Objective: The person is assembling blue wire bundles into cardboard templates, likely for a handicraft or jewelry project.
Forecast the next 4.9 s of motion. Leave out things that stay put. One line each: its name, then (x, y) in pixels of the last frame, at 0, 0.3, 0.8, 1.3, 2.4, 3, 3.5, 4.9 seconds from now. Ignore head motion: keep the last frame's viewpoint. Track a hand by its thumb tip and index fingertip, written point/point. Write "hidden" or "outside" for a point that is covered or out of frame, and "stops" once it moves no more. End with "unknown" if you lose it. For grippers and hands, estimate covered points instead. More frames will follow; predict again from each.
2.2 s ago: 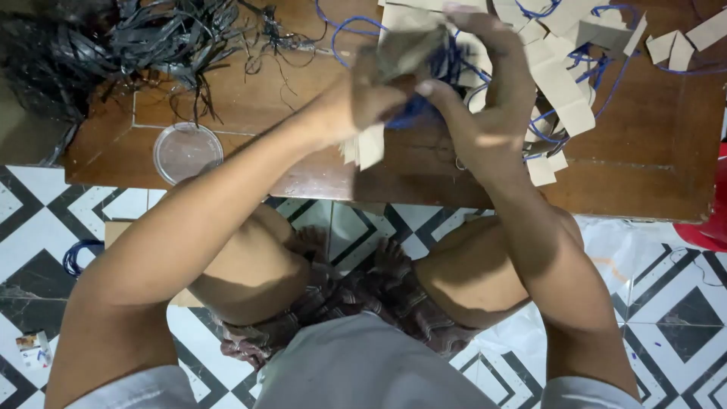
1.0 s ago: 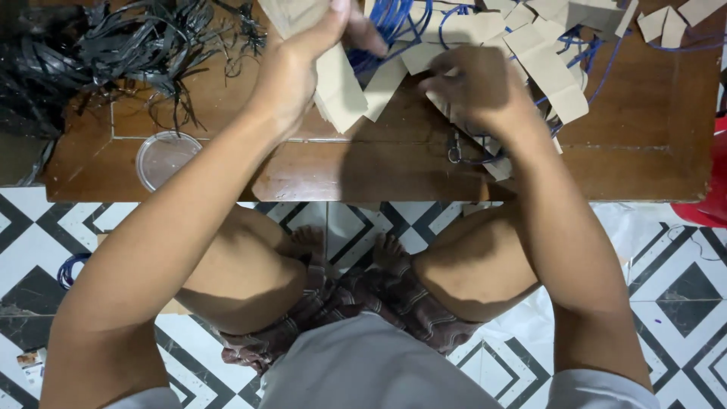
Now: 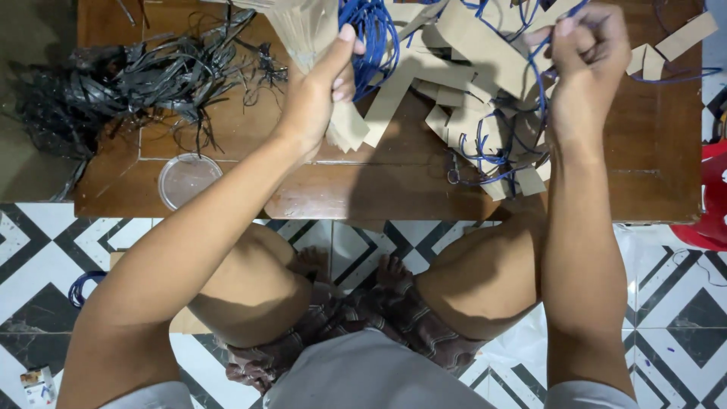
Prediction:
bundle of cardboard strips with blue cord loops: (329, 59) (330, 58) (338, 61) (349, 67) (397, 79) (391, 78) (280, 70) (311, 59)
cardboard strip with blue cord loop: (486, 48) (549, 30) (471, 39) (400, 80) hidden hidden hidden hidden
cardboard strip with blue cord loop: hidden hidden hidden hidden hidden (338, 58) (373, 67) (430, 55)
left hand: (346, 36)/(364, 61) (339, 30)/(362, 45) (363, 47)/(379, 42) (382, 71)/(381, 51) (403, 118)/(400, 70) (406, 114)/(414, 78) (293, 25)/(299, 55) (304, 23)/(334, 47)
right hand: (558, 27)/(568, 23) (630, 11)/(638, 7) (571, 23)/(590, 19) (467, 59)/(472, 49) (417, 119)/(454, 20) (381, 139)/(408, 36) (366, 140)/(356, 94) (475, 103)/(492, 84)

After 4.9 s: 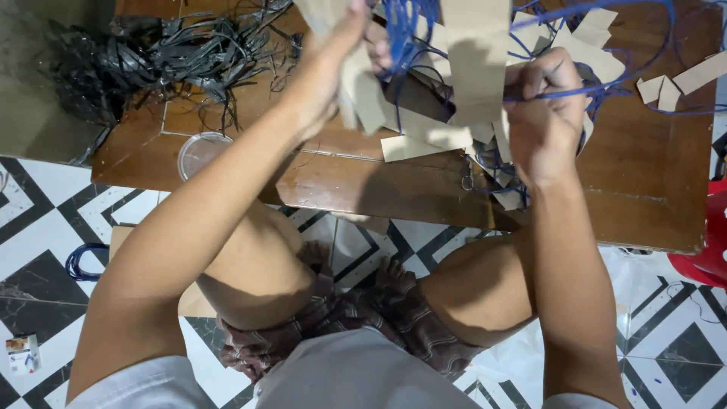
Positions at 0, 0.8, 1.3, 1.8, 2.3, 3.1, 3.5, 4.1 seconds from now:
bundle of cardboard strips with blue cord loops: (361, 51) (424, 69) (437, 89) (381, 85) (366, 82) (347, 82) (350, 86) (352, 92)
cardboard strip with blue cord loop: (426, 144) (426, 144) (426, 144) (426, 144) (426, 144) (465, 138) (500, 155) (452, 131)
left hand: (362, 15)/(383, 41) (454, 137)/(440, 99) (435, 149)/(443, 100) (404, 66)/(406, 82) (390, 53)/(379, 66) (360, 34)/(353, 68) (367, 44)/(364, 73) (364, 47)/(359, 81)
right hand: (513, 110)/(534, 94) (512, 81)/(584, 20) (432, 128)/(453, 63) (479, 78)/(492, 50) (436, 97)/(443, 74) (507, 67)/(509, 65) (517, 95)/(511, 77) (499, 102)/(518, 69)

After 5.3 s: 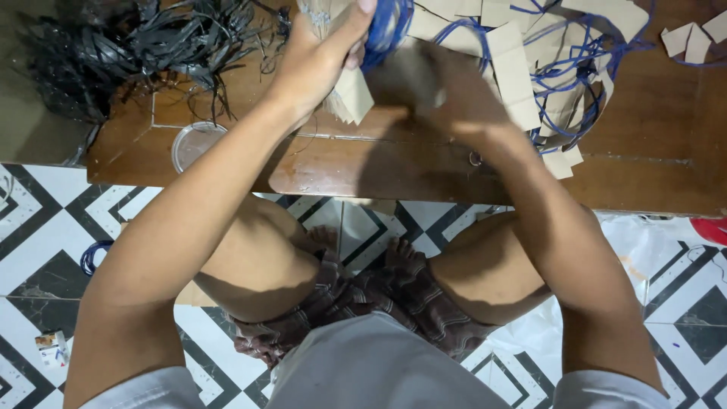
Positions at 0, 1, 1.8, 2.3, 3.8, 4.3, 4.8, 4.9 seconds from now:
bundle of cardboard strips with blue cord loops: (350, 51) (453, 64) (391, 41) (369, 9) outside outside outside (398, 3)
small bunch of cardboard strips with blue cords: hidden hidden hidden outside hidden (489, 4) (470, 55) (497, 53)
left hand: (371, 8)/(365, 53) (439, 125)/(436, 91) (413, 25)/(403, 52) outside/(391, 14) outside outside (427, 23)/(414, 26) (433, 29)/(429, 1)
right hand: (421, 112)/(425, 44) (419, 113)/(428, 45) (544, 91)/(560, 41) outside unknown

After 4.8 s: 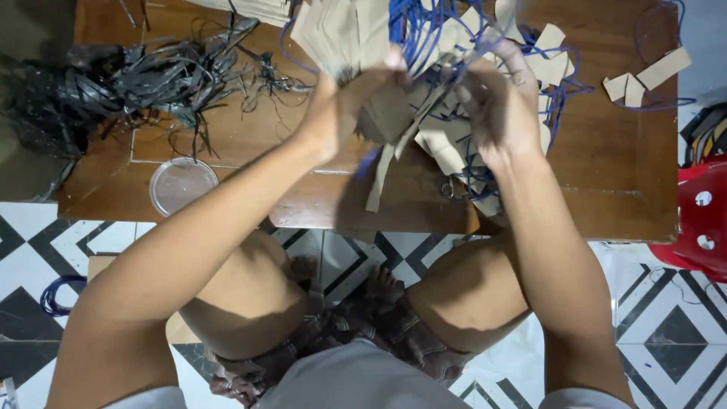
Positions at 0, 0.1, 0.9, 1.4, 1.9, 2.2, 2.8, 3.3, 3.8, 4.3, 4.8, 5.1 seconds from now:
bundle of cardboard strips with blue cord loops: (363, 55) (368, 59) (367, 74) (363, 71) (357, 62) (364, 65) (381, 71) (421, 93) (422, 98) (424, 108) (366, 84) (371, 83)
small bunch of cardboard strips with blue cords: (432, 100) (455, 99) (417, 68) (388, 90) hidden hidden hidden hidden hidden hidden hidden hidden
left hand: (393, 75)/(383, 76) (398, 80)/(394, 57) (390, 91)/(396, 72) (345, 61)/(349, 46) (391, 64)/(380, 28) (396, 72)/(388, 71) (413, 106)/(413, 67) (406, 155)/(412, 121) (401, 160)/(411, 120) (401, 152)/(405, 137) (376, 60)/(378, 78) (377, 65)/(370, 39)
right hand: (477, 73)/(485, 46) (479, 73)/(489, 45) (481, 51)/(479, 41) (452, 70)/(449, 69) (389, 131)/(417, 66) (387, 135)/(398, 75) (389, 134)/(410, 66) (398, 134)/(426, 56) (397, 133)/(397, 83) (397, 125)/(414, 74) (380, 151)/(376, 115) (486, 95)/(425, 82)

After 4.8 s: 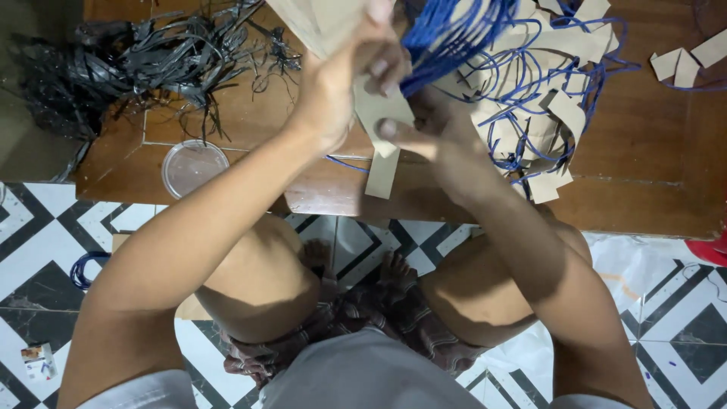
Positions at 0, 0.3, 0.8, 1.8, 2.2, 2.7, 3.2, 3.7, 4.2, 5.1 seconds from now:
bundle of cardboard strips with blue cord loops: (375, 57) (381, 55) (391, 72) (439, 113) (439, 111) (414, 62) (411, 74) (366, 60) (348, 60) (362, 70)
cardboard strip with blue cord loop: hidden hidden hidden hidden hidden hidden hidden (427, 111) (440, 54) (429, 81)
left hand: (384, 28)/(388, 49) (387, 34)/(380, 3) (401, 36)/(442, 40) (432, 129)/(416, 158) (438, 132)/(444, 148) (437, 129)/(438, 84) (411, 134)/(423, 100) (403, 67)/(394, 72) (383, 29)/(388, 37) (407, 45)/(410, 25)
right hand: (390, 133)/(388, 91) (514, 69)/(444, 53) (501, 48)/outside (490, 95)/(490, 81) (469, 94)/(469, 92) (474, 84)/outside (403, 113)/(409, 32) (505, 84)/(514, 58) (576, 13)/(578, 21) (525, 62)/(525, 48)

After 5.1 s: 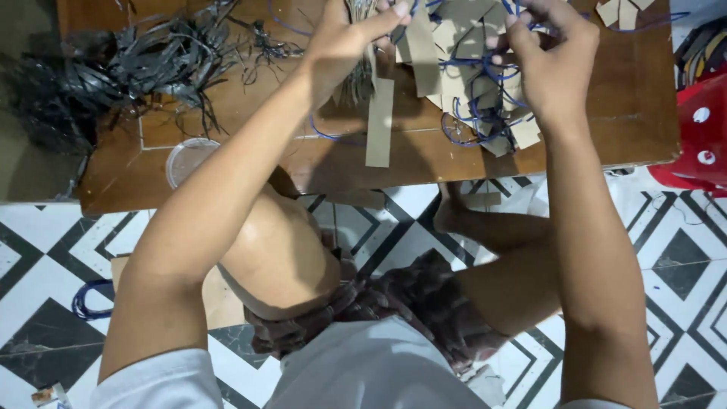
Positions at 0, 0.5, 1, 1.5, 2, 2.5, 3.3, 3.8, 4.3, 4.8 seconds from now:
bundle of cardboard strips with blue cord loops: (361, 43) (373, 14) outside outside outside outside (355, 15) (349, 2) (401, 9) (397, 6)
cardboard strip with blue cord loop: (423, 51) (425, 72) (373, 29) (366, 22) (386, 42) (387, 30) (427, 63) outside outside outside
left hand: (403, 12)/outside (409, 46)/(382, 5) outside outside outside outside (393, 8)/outside outside (449, 61)/outside (433, 64)/outside
right hand: (513, 21)/(512, 8) (506, 19)/outside (543, 16)/outside outside (525, 9)/outside (453, 44)/(452, 28) (440, 32)/(434, 9) outside (461, 16)/(445, 26) (445, 40)/outside

